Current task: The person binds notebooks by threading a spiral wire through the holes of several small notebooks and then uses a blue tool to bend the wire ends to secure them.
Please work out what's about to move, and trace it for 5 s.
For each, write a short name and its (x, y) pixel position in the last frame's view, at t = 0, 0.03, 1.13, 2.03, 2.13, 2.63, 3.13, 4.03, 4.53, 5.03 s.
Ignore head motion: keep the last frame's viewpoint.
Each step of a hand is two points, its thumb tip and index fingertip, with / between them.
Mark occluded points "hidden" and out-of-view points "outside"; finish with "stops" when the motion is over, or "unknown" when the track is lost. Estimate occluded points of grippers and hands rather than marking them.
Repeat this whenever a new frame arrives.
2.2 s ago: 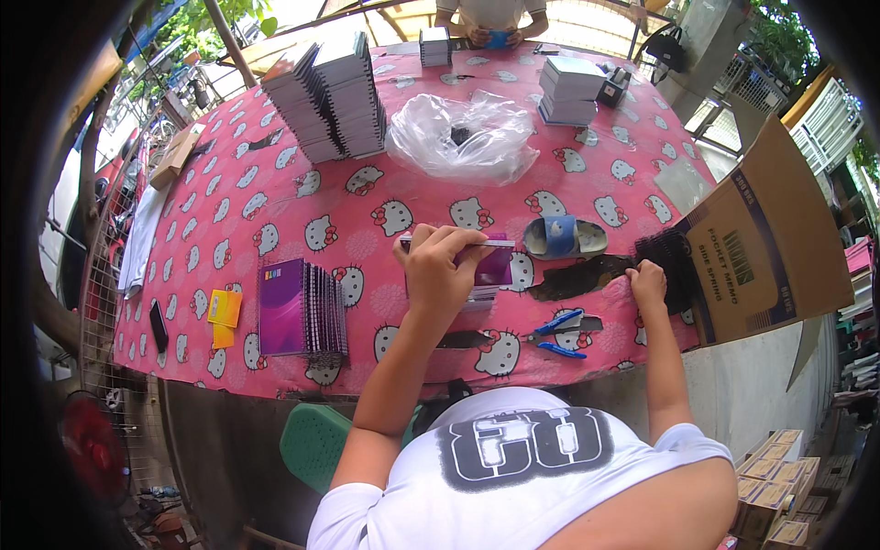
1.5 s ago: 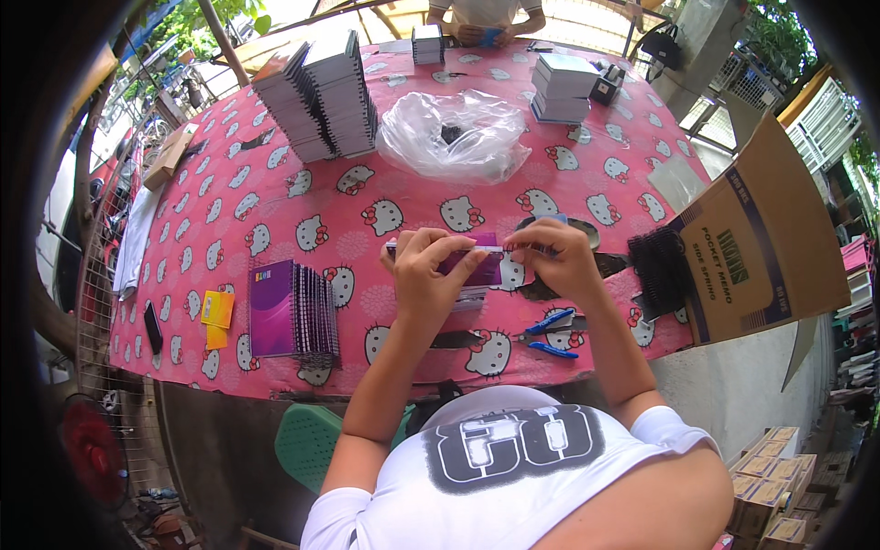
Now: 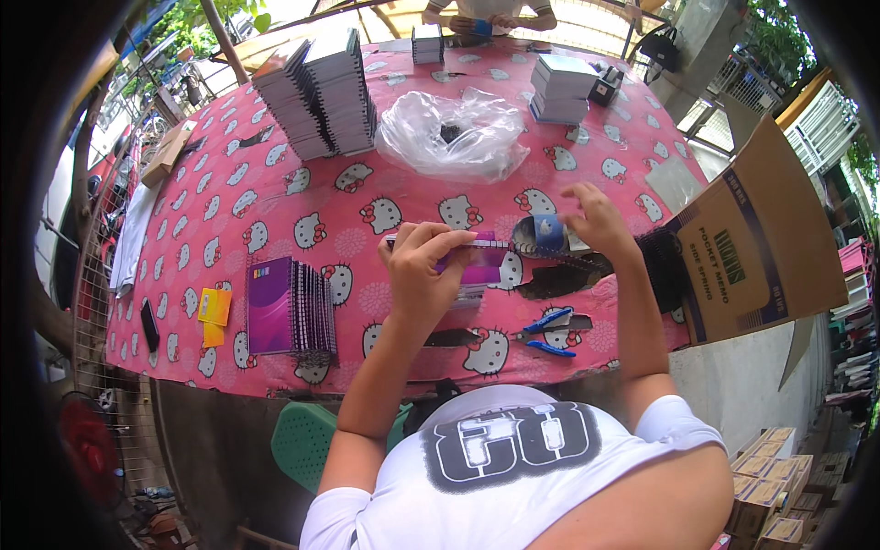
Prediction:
blue and grey slipper: (553, 235) (554, 234) (487, 206) (574, 244) stops
blue-handled pliers: (542, 335) (542, 335) (542, 335) (533, 338) (534, 337) (484, 308) (523, 338) (532, 340) stops
small purple notebook: (454, 249) (454, 248) (467, 259) (436, 245) (436, 250) (440, 252) (265, 291) (268, 302) stops
small purple notebook: hidden hidden hidden hidden hidden hidden (454, 258) (438, 253) stops
black spiral wire: (529, 250) (530, 249) (489, 245) (467, 240) (469, 247) (467, 252) (235, 293) (289, 301) stops
black spiral wire: hidden hidden hidden hidden hidden hidden hidden hidden (650, 258) (525, 246)
left hand: (475, 253)/(471, 236) (477, 253)/(472, 234) (440, 245)/(426, 224) (453, 290)/(458, 276) (450, 293)/(457, 277) (451, 291)/(447, 277) (239, 319)/(244, 326) (451, 253)/(452, 229) (459, 243)/(459, 229) (473, 255)/(463, 243)
right hand: (559, 220)/(563, 200) (564, 232)/(567, 210) (513, 221)/(501, 189) (535, 353)/(542, 319) (536, 348)/(543, 317) (485, 320)/(490, 295) (527, 342)/(531, 318) (470, 262)/(481, 244) (640, 258)/(647, 257) (514, 255)/(515, 239)

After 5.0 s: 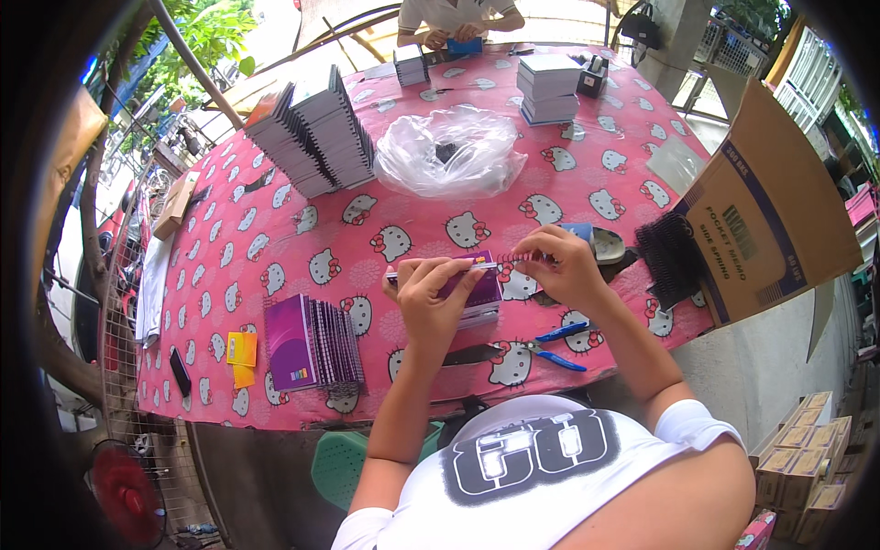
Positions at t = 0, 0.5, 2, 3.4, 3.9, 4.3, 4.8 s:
blue and grey slipper: (587, 243) (587, 243) (587, 243) (464, 219) (579, 243) stops
blue-handled pliers: (551, 346) (551, 346) (551, 346) (551, 346) (551, 346) (541, 328) (507, 322)
small purple notebook: (447, 276) (447, 276) (449, 283) (469, 275) (464, 273) (457, 272) (451, 274)
black spiral wire: (529, 257) (521, 257) (499, 270) (479, 258) (466, 247) (479, 268) (473, 270)
left hand: (480, 273)/(468, 263) (480, 272)/(467, 263) (473, 280)/(464, 266) (431, 272)/(415, 246) (436, 275)/(421, 262) (477, 302)/(467, 293) (469, 305)/(463, 298)
right hand: (520, 267)/(519, 252) (518, 263)/(509, 251) (555, 234)/(555, 215) (497, 230)/(476, 202) (591, 274)/(600, 245) (549, 341)/(559, 306) (512, 337)/(514, 300)

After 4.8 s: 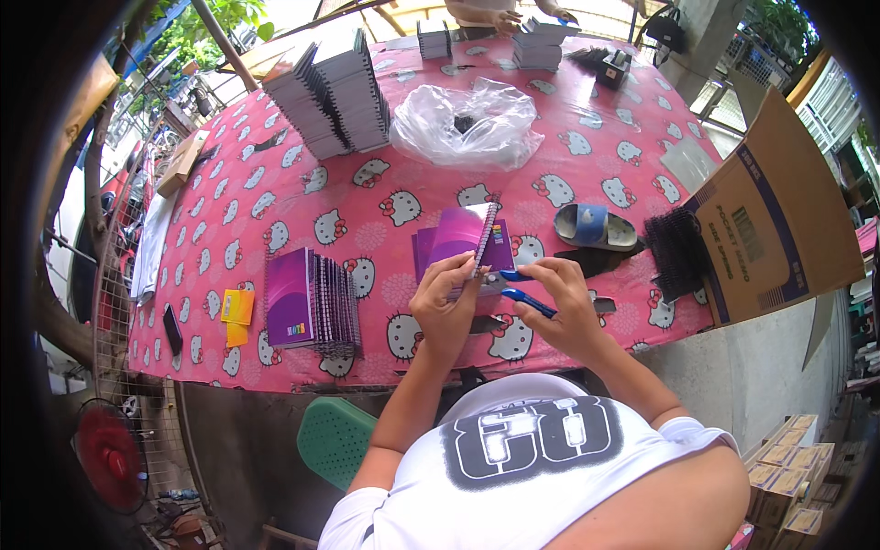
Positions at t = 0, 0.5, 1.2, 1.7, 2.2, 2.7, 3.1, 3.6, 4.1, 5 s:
blue-handled pliers: (517, 289) (535, 326) (546, 326) (553, 326) stops
small purple notebook: (462, 239) (449, 241) (295, 296) (288, 298) stops
stack of unbound purple notebooks: (465, 254) (465, 254) (465, 254) (465, 254) (487, 250) (506, 246) (448, 183) (451, 194) (465, 207) (471, 267)
black spiral wire: (484, 238) (469, 235) (324, 287) (311, 294) stops
left hand: (478, 271)/(473, 263) (458, 269)/(454, 260) (246, 341)/(264, 306) (393, 262)/(386, 242) (439, 260)/(433, 243) (439, 244)/(417, 233) (441, 204)/(402, 163) (449, 214)/(414, 183) (417, 247)/(359, 242) (421, 249)/(385, 221)
right hand: (518, 308)/(524, 270) (539, 332)/(539, 300) (296, 264)/(293, 237) (497, 207)/(504, 211) (509, 235)/(507, 242) (520, 234)/(517, 234) (463, 207)/(476, 160) (467, 220)/(470, 167) (461, 200)/(457, 179) (488, 239)/(490, 223)

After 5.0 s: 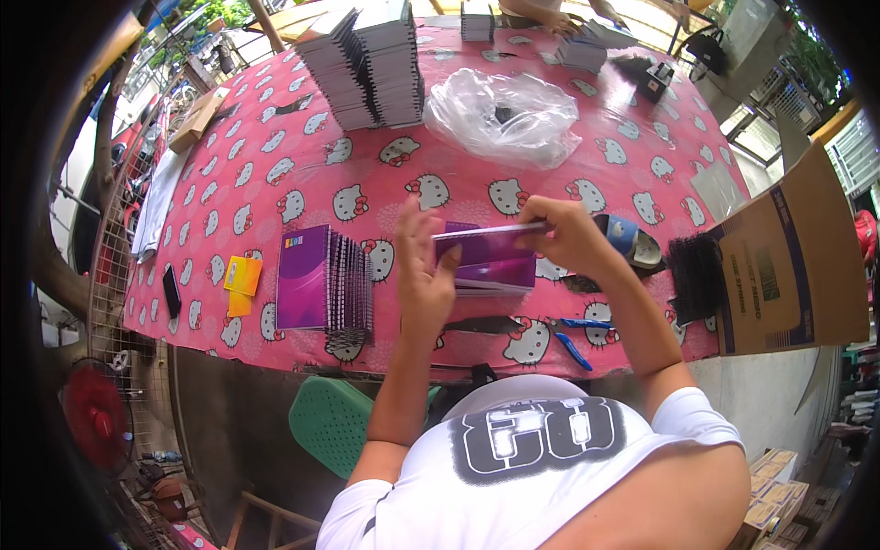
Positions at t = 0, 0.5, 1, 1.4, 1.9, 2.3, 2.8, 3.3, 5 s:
blue and grey slipper: (627, 242) (627, 242) (627, 242) (627, 242) (627, 242) (627, 242) (627, 242) (620, 203) (616, 252)
small purple notebook: (487, 247) (473, 247) (489, 244) (491, 244) (489, 245) (485, 246) (476, 246) (502, 249) (495, 229)
black spiral wire: hidden hidden (690, 257) (577, 239) (556, 245) (536, 247) (523, 249) (541, 250) (507, 215)
left hand: (452, 242)/(417, 207) (508, 250)/(506, 235) (530, 248)/(520, 231) (525, 252)/(518, 235) (526, 251)/(517, 236) (520, 252)/(516, 235) (514, 255)/(514, 239) (522, 250)/(510, 229) (494, 243)/(484, 235)
right hand: (521, 239)/(526, 223) (553, 256)/(563, 238) (684, 252)/(684, 242) (568, 248)/(569, 231) (553, 248)/(552, 237) (537, 249)/(546, 239) (548, 237)/(550, 235) (620, 227)/(635, 197) (619, 280)/(643, 255)

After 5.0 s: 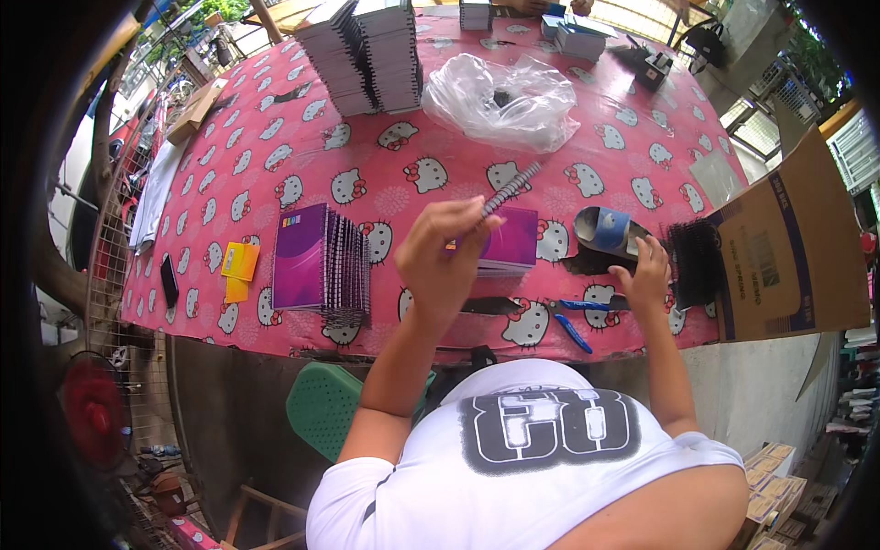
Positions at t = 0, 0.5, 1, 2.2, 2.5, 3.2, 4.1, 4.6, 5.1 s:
blue-handled pliers: (569, 316) (538, 284) (517, 302) (573, 313) stops
small purple notebook: (492, 208) (485, 226) (484, 231) (296, 254) stops
small purple notebook: (503, 236) (503, 236) (503, 236) (498, 232) (505, 230) (495, 221) (508, 224) (500, 223) (498, 223)
black spiral wire: (505, 194) (506, 230) (500, 228) (320, 255) stops
black spiral wire: hidden hidden hidden hidden hidden (666, 231) (580, 224) (555, 220) (537, 223)
left hand: (491, 219)/(481, 211) (500, 264)/(493, 256) (478, 263)/(469, 266) (437, 230)/(405, 192) (442, 234)/(411, 194) (514, 221)/(513, 209) (523, 223)/(516, 208) (521, 229)/(515, 212) (517, 230)/(513, 216)
right hand: (618, 264)/(641, 238) (540, 308)/(549, 266) (535, 294)/(511, 300) (538, 222)/(540, 213) (548, 217)/(557, 204) (630, 228)/(636, 219) (563, 231)/(564, 219) (542, 229)/(550, 210) (532, 220)/(543, 216)

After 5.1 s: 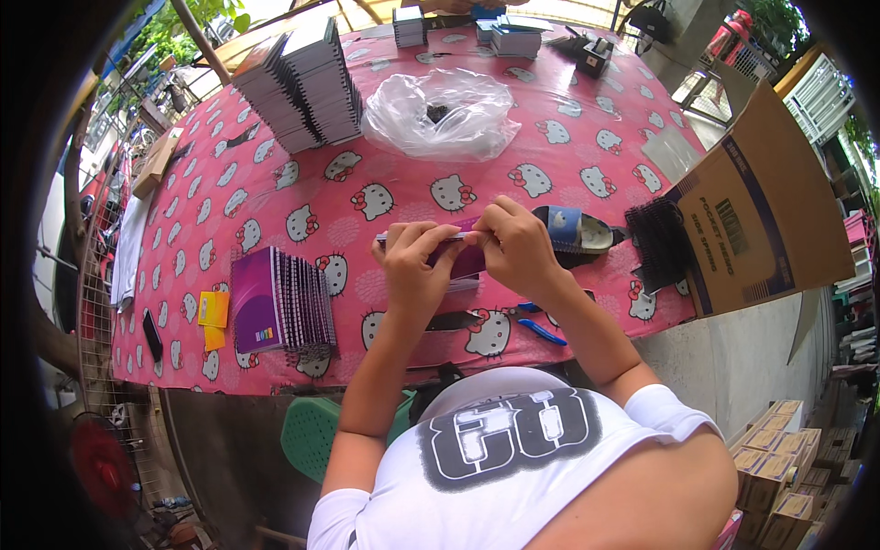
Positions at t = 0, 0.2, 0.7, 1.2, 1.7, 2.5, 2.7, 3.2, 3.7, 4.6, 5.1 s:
blue and grey slipper: (573, 231) (573, 231) (567, 200) (473, 185) (499, 172) (580, 240) stops
blue-handled pliers: (535, 319) (535, 319) (535, 319) (535, 319) (535, 319) (497, 294) (476, 289) (547, 311) (557, 312) stops
small purple notebook: (437, 242) (442, 244) (457, 246) (449, 249) (453, 252) (426, 242) (427, 240) (252, 314) (258, 303) (257, 294) (257, 294)
small purple notebook: hidden hidden hidden hidden hidden (457, 249) (457, 249) (457, 249) (457, 249) (431, 244) (430, 246)
black spiral wire: (478, 235) (483, 238) (482, 236) (456, 228) (456, 231) (448, 237) (448, 233) (253, 298) (282, 296) stops
left hand: (461, 244)/(454, 231) (461, 245)/(455, 230) (471, 242)/(454, 227) (433, 239)/(416, 219) (408, 242)/(398, 221) (445, 271)/(439, 260) (438, 270)/(434, 257) (196, 292)/(198, 278) (267, 239)/(267, 240) (450, 241)/(437, 215) (461, 242)/(456, 231)
right hand: (473, 232)/(483, 227) (546, 216)/(550, 195) (546, 215)/(537, 183) (507, 202)/(495, 174) (536, 189)/(531, 163) (500, 313)/(500, 277) (480, 306)/(477, 274) (546, 323)/(550, 292) (518, 245)/(524, 224) (459, 252)/(465, 230) (639, 228)/(644, 219)

